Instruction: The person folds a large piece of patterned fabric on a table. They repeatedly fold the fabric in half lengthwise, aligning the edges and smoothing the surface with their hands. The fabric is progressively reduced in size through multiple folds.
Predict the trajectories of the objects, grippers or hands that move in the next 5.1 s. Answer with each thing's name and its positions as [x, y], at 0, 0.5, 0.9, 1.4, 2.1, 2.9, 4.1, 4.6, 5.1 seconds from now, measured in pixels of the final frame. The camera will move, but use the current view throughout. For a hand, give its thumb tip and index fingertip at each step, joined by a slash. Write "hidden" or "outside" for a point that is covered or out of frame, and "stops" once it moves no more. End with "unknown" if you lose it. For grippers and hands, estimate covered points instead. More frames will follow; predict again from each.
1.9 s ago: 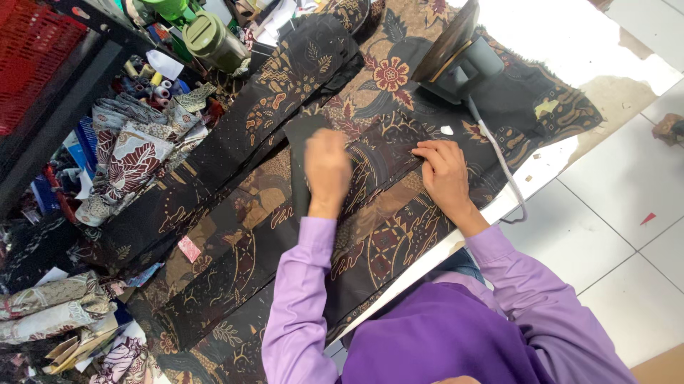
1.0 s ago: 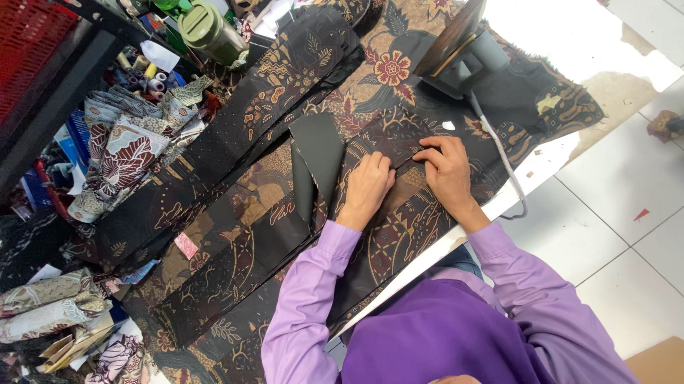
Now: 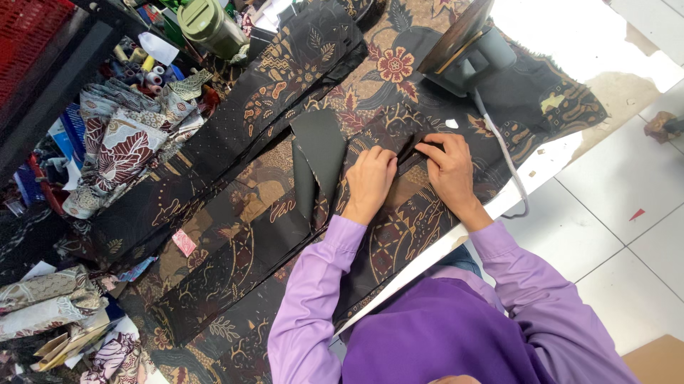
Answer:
left hand: [395, 159]/[392, 158] [366, 147]/[355, 137] [347, 141]/[349, 137] [402, 165]/[393, 153] [393, 159]/[395, 150] [341, 137]/[341, 133] [381, 178]/[371, 170] [332, 171]/[318, 160] [359, 170]/[356, 167]
right hand: [432, 155]/[420, 146] [431, 156]/[421, 147] [431, 156]/[421, 148] [432, 154]/[422, 147] [433, 156]/[419, 147] [430, 157]/[420, 150] [426, 162]/[415, 153] [391, 181]/[383, 164] [394, 179]/[395, 172]

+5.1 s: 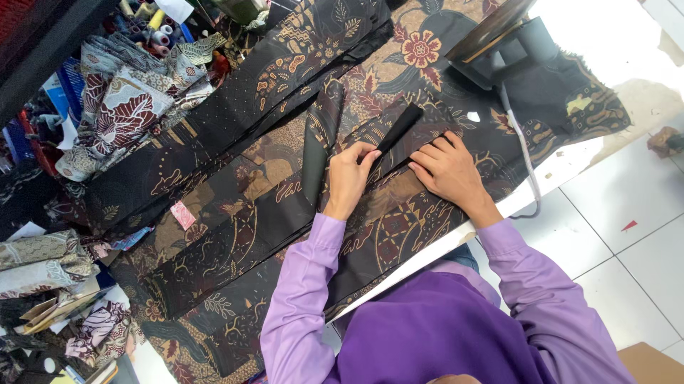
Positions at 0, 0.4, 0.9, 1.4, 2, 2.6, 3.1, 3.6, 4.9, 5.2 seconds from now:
left hand: [377, 151]/[373, 148] [386, 168]/[386, 152] [326, 170]/[315, 161] [355, 166]/[340, 145] [372, 151]/[363, 142] [390, 173]/[385, 151] [386, 159]/[395, 140] [391, 146]/[389, 143] stops

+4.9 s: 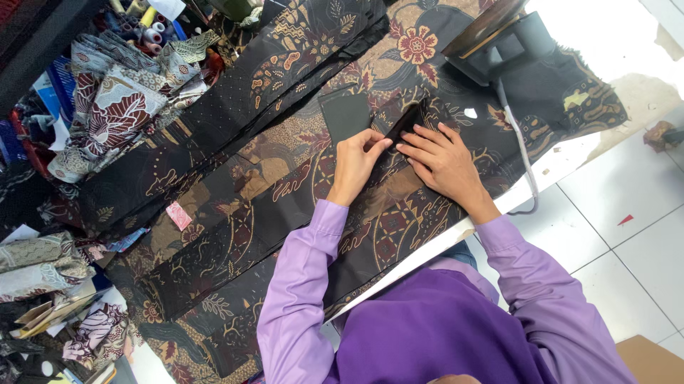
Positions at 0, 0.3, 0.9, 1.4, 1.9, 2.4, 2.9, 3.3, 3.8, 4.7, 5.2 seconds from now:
left hand: [388, 139]/[382, 138] [384, 137]/[382, 138] [386, 140]/[381, 140] [375, 131]/[364, 115] [345, 125]/[337, 110] [400, 153]/[402, 142] [395, 141]/[390, 140] [350, 125]/[344, 111] [402, 150]/[401, 144] [404, 152]/[400, 133] [379, 130]/[371, 129]
right hand: [411, 161]/[400, 146] [411, 160]/[401, 146] [411, 161]/[406, 151] [411, 161]/[407, 150] [413, 158]/[414, 139] [417, 157]/[418, 147] [422, 152]/[418, 138] [428, 156]/[422, 151] [431, 153]/[419, 141] [439, 147]/[420, 139] [440, 147]/[422, 129]

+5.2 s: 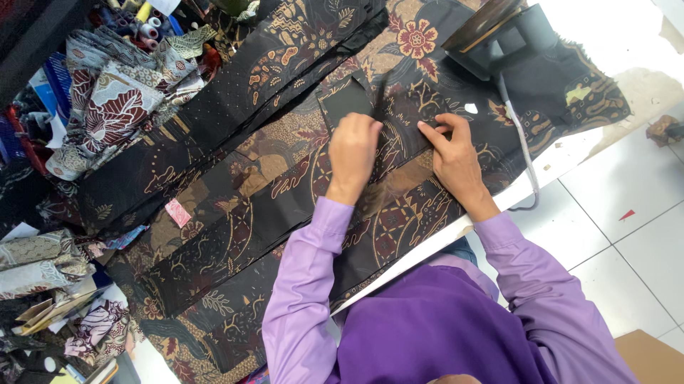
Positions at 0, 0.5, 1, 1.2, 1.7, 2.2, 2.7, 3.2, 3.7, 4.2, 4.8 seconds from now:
left hand: [378, 126]/[370, 126] [370, 129]/[373, 119] [410, 157]/[406, 148] [404, 157]/[406, 151] [411, 153]/[399, 144] [399, 139]/[398, 138] [399, 137]/[393, 137] [397, 137]/[391, 137] [371, 123]/[363, 115] [355, 121]/[350, 112] [408, 156]/[407, 153]
right hand: [440, 143]/[422, 126] [441, 142]/[428, 146] [442, 143]/[426, 140] [445, 145]/[430, 143] [446, 140]/[425, 131] [445, 138]/[424, 128] [443, 140]/[424, 128] [430, 142]/[424, 128] [430, 140]/[423, 125] [445, 136]/[449, 110] [448, 132]/[452, 111]

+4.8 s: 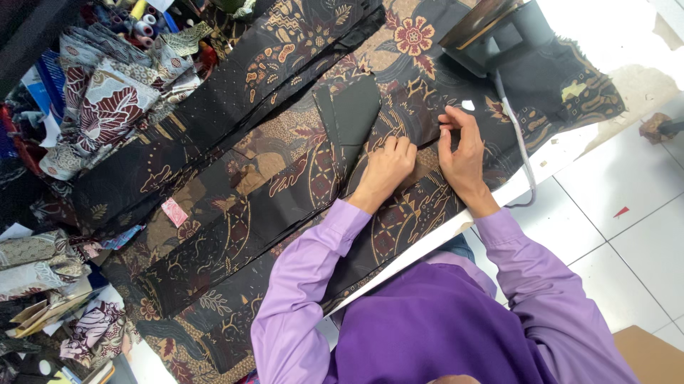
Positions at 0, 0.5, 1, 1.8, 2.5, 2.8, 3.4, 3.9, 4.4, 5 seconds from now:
left hand: [404, 154]/[404, 151] [394, 138]/[388, 133] [330, 120]/[326, 110] [396, 130]/[392, 128] [351, 113]/[346, 107] [402, 137]/[394, 124] [398, 132]/[397, 130] [339, 106]/[340, 98] [408, 149]/[397, 137] [398, 142]/[384, 132]
right hand: [445, 129]/[448, 108] [448, 128]/[452, 114] [442, 129]/[440, 113] [444, 125]/[451, 104] [443, 135]/[433, 133] [442, 135]/[429, 126] [446, 134]/[435, 125] [443, 137]/[435, 136] [442, 136]/[430, 128] [452, 132]/[439, 120]

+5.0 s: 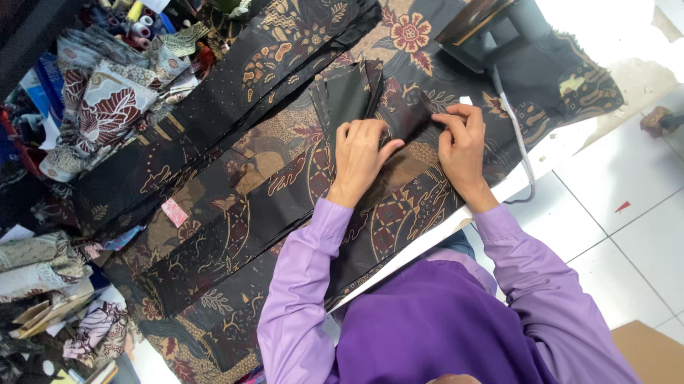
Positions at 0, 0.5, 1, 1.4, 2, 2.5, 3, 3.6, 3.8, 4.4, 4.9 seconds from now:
stack of dark batik fabric strips: [290, 196] [285, 206] [286, 215] [276, 222] [268, 227] stops
dark batik fabric strip: [346, 241] [346, 241] [346, 241] [346, 241] [331, 253] [321, 253] [340, 235] [291, 201] [285, 211] [276, 215] [277, 213]
left hand: [395, 140]/[381, 130] [333, 173]/[330, 167] [361, 177]/[378, 152] [333, 196]/[340, 179] [359, 255]/[347, 239] [271, 310]/[260, 302] [238, 333]/[236, 323] [185, 288]/[175, 288] [188, 269]/[157, 266] [243, 248]/[206, 231] [240, 248]/[206, 235]
right hand: [449, 130]/[437, 118] [442, 127]/[436, 114] [363, 203]/[355, 194] [408, 138]/[407, 121] [416, 193]/[417, 178] [420, 149]/[424, 136] [439, 127]/[441, 119] [372, 116]/[369, 100] [348, 130]/[335, 111] [346, 140]/[347, 116] [336, 150]/[333, 123]

